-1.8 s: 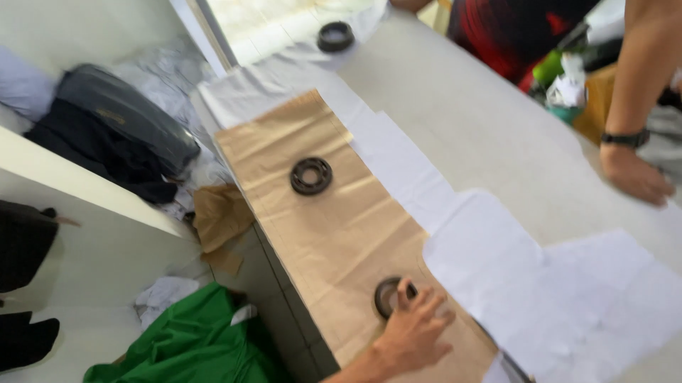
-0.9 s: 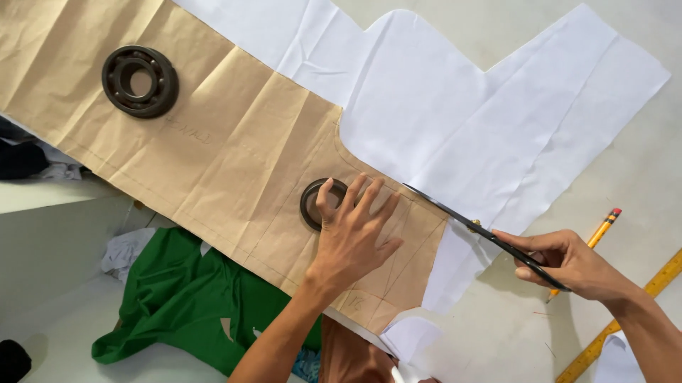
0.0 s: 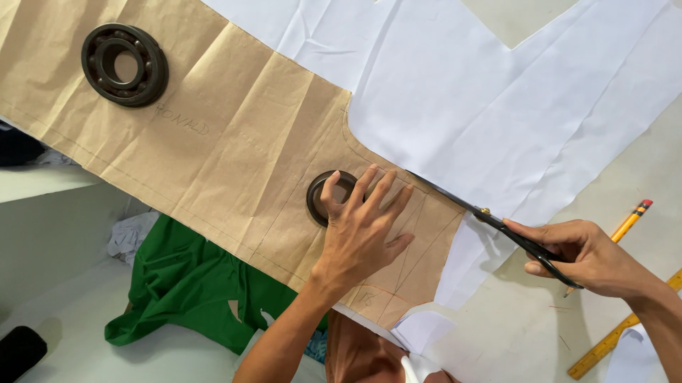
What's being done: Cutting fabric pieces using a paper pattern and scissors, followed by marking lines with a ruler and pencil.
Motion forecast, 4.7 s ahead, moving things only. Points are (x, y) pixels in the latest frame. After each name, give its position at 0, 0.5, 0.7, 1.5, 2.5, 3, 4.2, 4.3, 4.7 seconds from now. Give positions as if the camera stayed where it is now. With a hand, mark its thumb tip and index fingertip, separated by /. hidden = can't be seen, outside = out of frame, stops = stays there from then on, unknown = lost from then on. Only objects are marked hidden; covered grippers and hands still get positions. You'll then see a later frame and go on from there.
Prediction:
black tailor's scissors: (483, 215) (476, 213) (476, 212) (467, 210) (459, 207) (457, 202) (443, 209) (445, 210) (437, 214)
left hand: (410, 231)/(408, 190) (402, 233)/(401, 196) (399, 229)/(398, 196) (396, 226)/(395, 197) (372, 195)/(354, 163) (372, 190)/(355, 159) (364, 186)/(353, 153) (363, 182)/(352, 149) (331, 145)/(336, 140)
right hand: (526, 270)/(504, 223) (519, 267)/(497, 220) (518, 268)/(494, 220) (507, 265)/(488, 219) (497, 264)/(479, 214) (496, 258)/(479, 209) (471, 272)/(464, 220) (474, 271)/(467, 220) (465, 271)/(459, 222)

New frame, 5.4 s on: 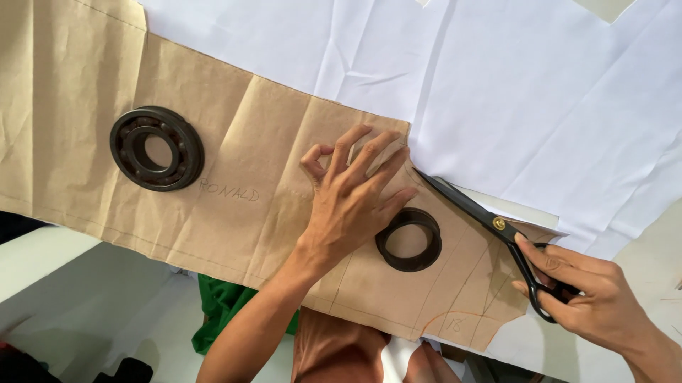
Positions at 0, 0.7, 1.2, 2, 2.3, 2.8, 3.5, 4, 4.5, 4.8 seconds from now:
black tailor's scissors: (499, 223) (497, 228) (488, 228) (474, 236) (467, 242) (454, 248) (442, 255) (434, 256) (424, 252) (420, 251)
left hand: (416, 182)/(403, 158) (417, 183)/(405, 157) (418, 182)/(406, 156) (418, 179)/(409, 143) (417, 178)/(409, 141) (419, 178)/(412, 140) (398, 157)/(410, 140) stops
right hand: (523, 286)/(519, 236) (528, 288)/(519, 240) (517, 291)/(508, 245) (490, 294)/(488, 257) (469, 304)/(482, 257) (452, 313)/(465, 266) (424, 325)/(455, 273) (417, 328)/(446, 280) (400, 325)/(433, 277) (386, 322)/(426, 276)

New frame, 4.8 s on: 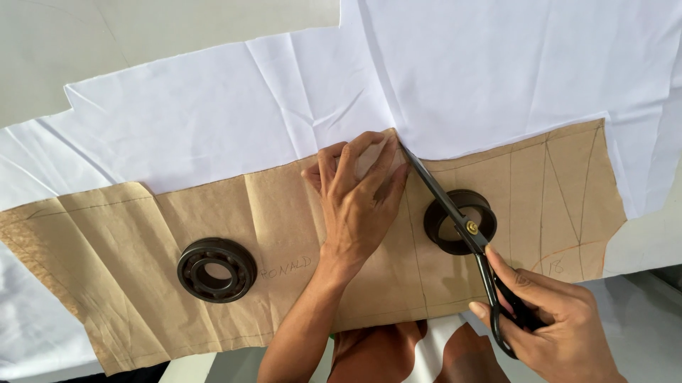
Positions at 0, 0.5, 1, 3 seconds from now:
black tailor's scissors: (470, 228) (460, 226) (454, 224) hidden
left hand: (403, 160)/(398, 145) (402, 159)/(397, 140) (401, 158)/(396, 140) (406, 145)/(397, 141)
right hand: (475, 308)/(489, 249) (459, 305)/(473, 248) (450, 299)/(467, 245) unknown

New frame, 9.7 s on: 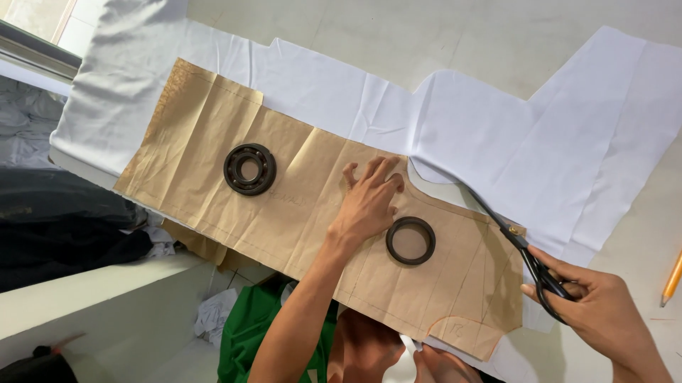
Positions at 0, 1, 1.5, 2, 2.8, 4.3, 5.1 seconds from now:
black tailor's scissors: (511, 233) (478, 214) (483, 218) (486, 208) (477, 197) (488, 184) (485, 177)
left hand: (388, 212)/(397, 194) (389, 214)/(397, 199) (390, 211)/(397, 197) (382, 210)/(413, 175) (383, 210)/(419, 175) stops
right hand: (527, 293)/(531, 250) (512, 259)/(498, 227) (517, 264)/(502, 230) (522, 254)/(508, 218) (515, 236)/(497, 208) (540, 218)/(511, 186) (538, 211)/(508, 179)

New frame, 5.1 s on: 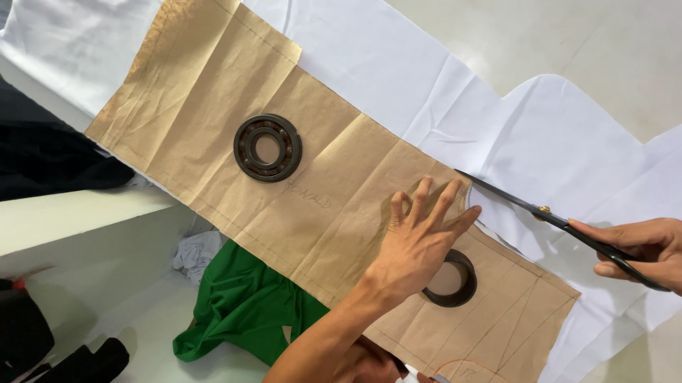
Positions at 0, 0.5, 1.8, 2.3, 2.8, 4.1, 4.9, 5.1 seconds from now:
black tailor's scissors: (543, 214) (533, 209) (513, 205) (505, 198) (499, 194) (476, 181) (461, 171) (462, 174)
left hand: (421, 245)/(477, 212) (423, 238)/(476, 212) (432, 212)/(431, 189) (410, 178)/(393, 149) (412, 177)/(394, 147) (413, 175)/(395, 148) stops
right hand: (597, 272)/(571, 225) (585, 268)/(562, 220) (559, 264)/(537, 217) (550, 256)/(530, 210) (542, 250)/(524, 204) (515, 238)/(498, 191) (498, 227)/(485, 185) (496, 229)/(483, 187)

